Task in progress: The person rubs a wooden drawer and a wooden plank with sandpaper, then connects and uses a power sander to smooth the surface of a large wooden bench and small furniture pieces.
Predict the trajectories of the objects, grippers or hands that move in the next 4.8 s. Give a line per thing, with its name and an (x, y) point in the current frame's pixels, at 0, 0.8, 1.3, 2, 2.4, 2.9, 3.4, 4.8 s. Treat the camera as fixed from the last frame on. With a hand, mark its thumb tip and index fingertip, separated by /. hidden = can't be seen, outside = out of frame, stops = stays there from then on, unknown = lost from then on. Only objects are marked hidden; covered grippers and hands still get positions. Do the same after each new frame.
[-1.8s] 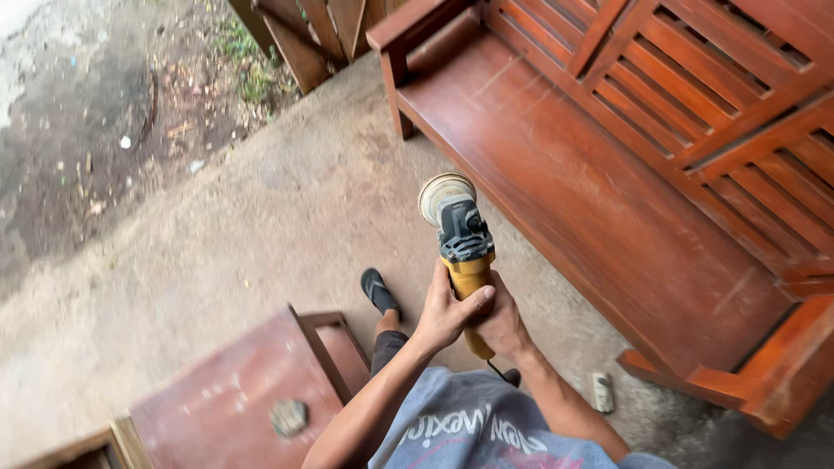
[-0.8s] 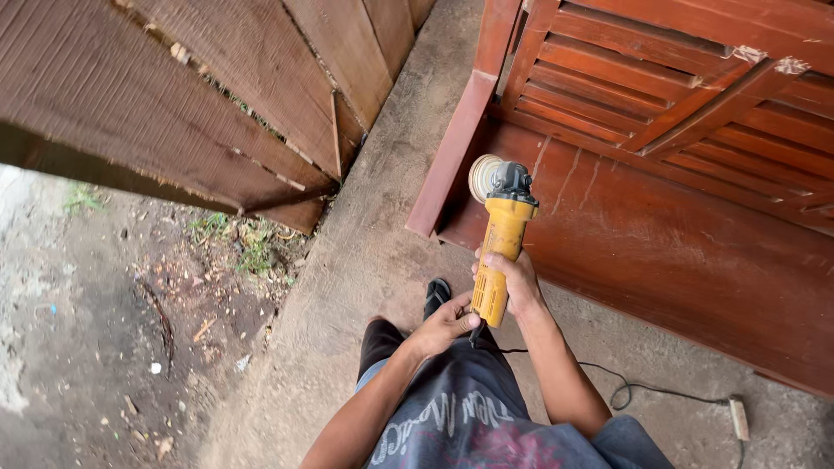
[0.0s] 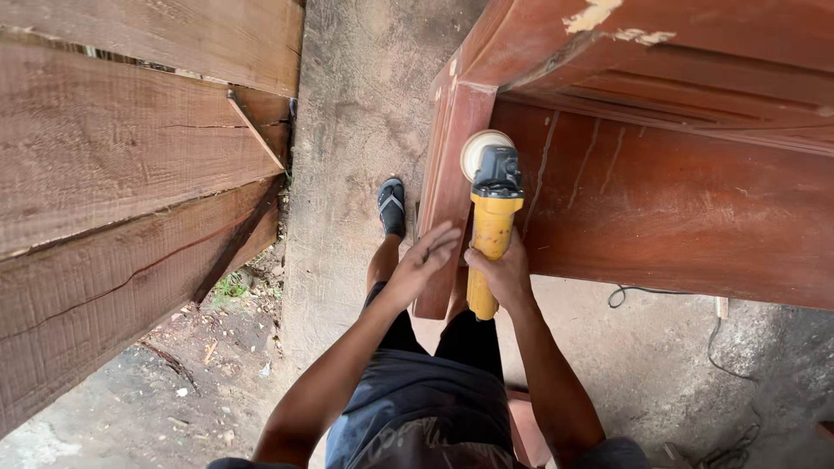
yellow angle grinder with sanding disc: (493, 219) (471, 166) (471, 187) (467, 166) (474, 165) (490, 172) (472, 165) (505, 177)
left hand: (454, 262)/(457, 226) (478, 183)/(466, 157) (480, 201)/(468, 173) (477, 185)/(464, 158) (484, 181)/(474, 159) (499, 192)/(486, 168) (484, 181)/(468, 159) (510, 190)/(492, 166)
right hand: (468, 249)/(481, 225) (456, 202)/(469, 181) (455, 223)/(472, 195) (455, 205)/(472, 179) (461, 203)/(477, 178) (470, 209)/(487, 184) (454, 203)/(473, 181) (481, 205)/(496, 182)

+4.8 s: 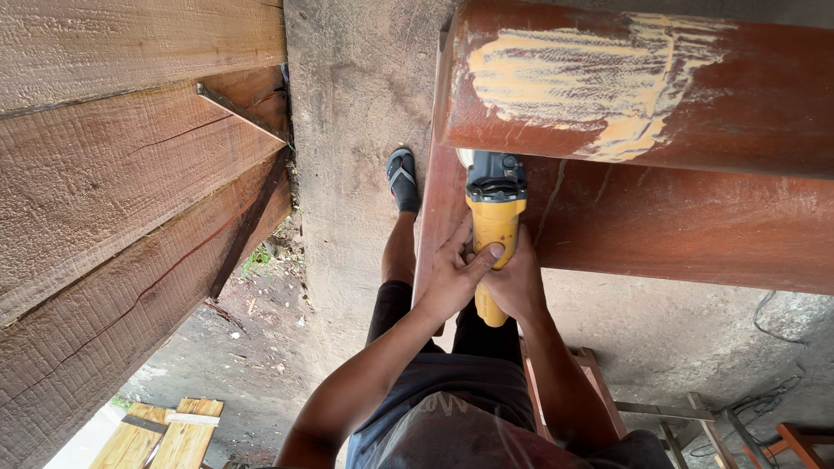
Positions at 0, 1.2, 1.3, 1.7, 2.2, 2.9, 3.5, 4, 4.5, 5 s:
yellow angle grinder with sanding disc: (495, 224) (533, 248) (544, 269) (533, 320) (575, 446) outside outside outside outside outside
left hand: (497, 249)/(483, 206) (517, 305)/(502, 240) (512, 363)/(500, 286) (474, 408)/(480, 370) (360, 317)/(346, 277) (329, 375)/(321, 342) (274, 393)/(263, 367) (309, 442)/(309, 436) outside outside
right hand: (466, 259)/(487, 226) (502, 285)/(520, 246) (509, 306)/(525, 274) (494, 344)/(503, 327) (531, 453)/(547, 431) outside outside outside outside outside

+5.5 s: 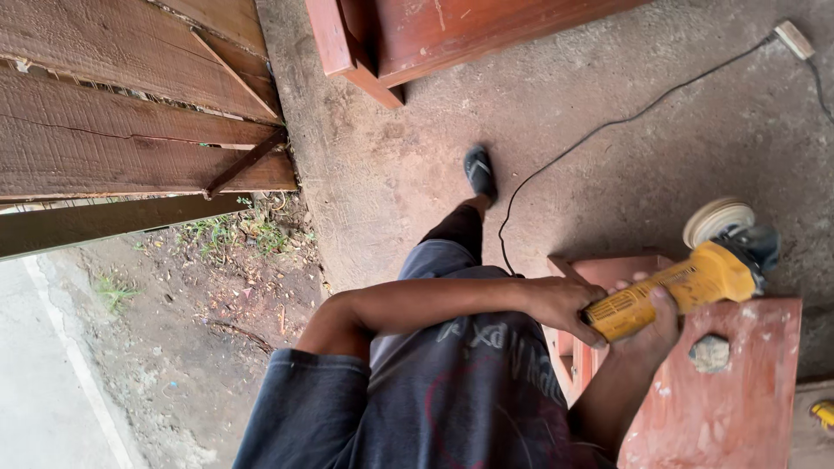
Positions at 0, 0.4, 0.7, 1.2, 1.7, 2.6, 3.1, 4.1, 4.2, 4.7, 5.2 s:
yellow angle grinder with sanding disc: (688, 280) (760, 165) (642, 65) (453, 74) (416, 93) (416, 97) (421, 93) (411, 79) (411, 81) (418, 110) (413, 87)
left hand: (601, 347)/(601, 308) (656, 253)/(669, 249) (620, 168)/(628, 151) (473, 143)/(443, 115) (431, 151)/(406, 128) (426, 150)/(404, 128) (431, 145)/(436, 137) (416, 122)/(410, 107) (418, 125)/(410, 108) (428, 151)/(414, 135) (423, 131)/(407, 114)
right hand: (661, 291)/(664, 267) (730, 186)/(707, 183) (631, 87)/(619, 88) (445, 103)/(450, 91) (408, 119)/(413, 103) (404, 119)/(411, 102) (404, 111)/(412, 96) (396, 104)/(407, 87) (395, 106)/(407, 88) (405, 128)/(414, 113) (399, 109)/(408, 93)

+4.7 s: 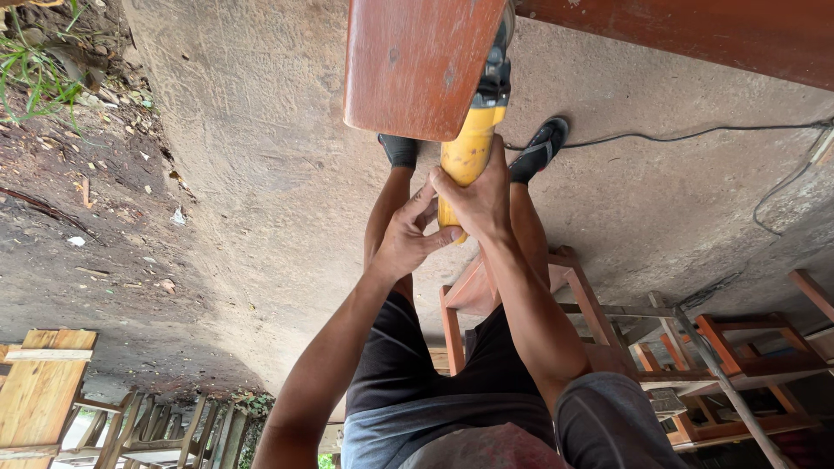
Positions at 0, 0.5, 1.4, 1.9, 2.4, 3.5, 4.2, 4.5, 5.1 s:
yellow angle grinder with sanding disc: (476, 130) (495, 85) (532, 171) (634, 186) (671, 223) outside outside (717, 236) (679, 318)
left hand: (460, 235)/(441, 168) (471, 201)/(450, 129) (481, 286)/(482, 243) (448, 21)/(451, 18) (448, 16)/(450, 34) outside (453, 22)/outside (402, 48)/(398, 0) (470, 132)/(449, 105)
right hand: (436, 168)/(466, 138) (445, 127)/(478, 91) (484, 213)/(510, 179) (576, 225)/(594, 193) (622, 256)/(641, 222) (811, 165)/outside (805, 235)/(819, 204) (672, 254)/(678, 242) (660, 316)/(661, 308)

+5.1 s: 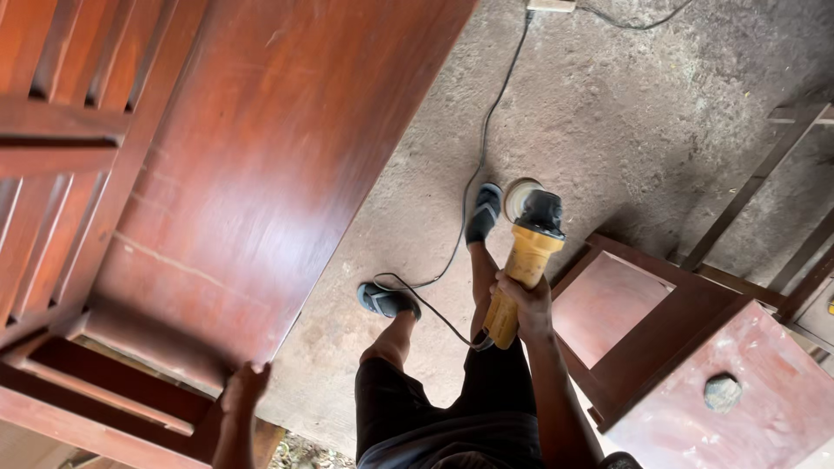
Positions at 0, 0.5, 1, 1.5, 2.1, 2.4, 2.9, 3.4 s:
yellow angle grinder with sanding disc: (528, 258) (655, 193) (696, 174) (691, 177) (610, 233) (564, 310) (625, 401) (729, 467)
left hand: (270, 363)/(256, 364) (492, 231)/(481, 226) (552, 215)/(533, 230) (572, 217)/(563, 236) (599, 287)/(588, 288) (547, 368)/(543, 363) (566, 467)/(560, 449) outside/(691, 458)
right hand: (501, 283)/(504, 272) (633, 210)/(632, 204) (678, 185)/(674, 183) (672, 188)/(666, 184) (594, 249)/(584, 241) (553, 338)/(542, 321) (616, 432)/(599, 404) outside

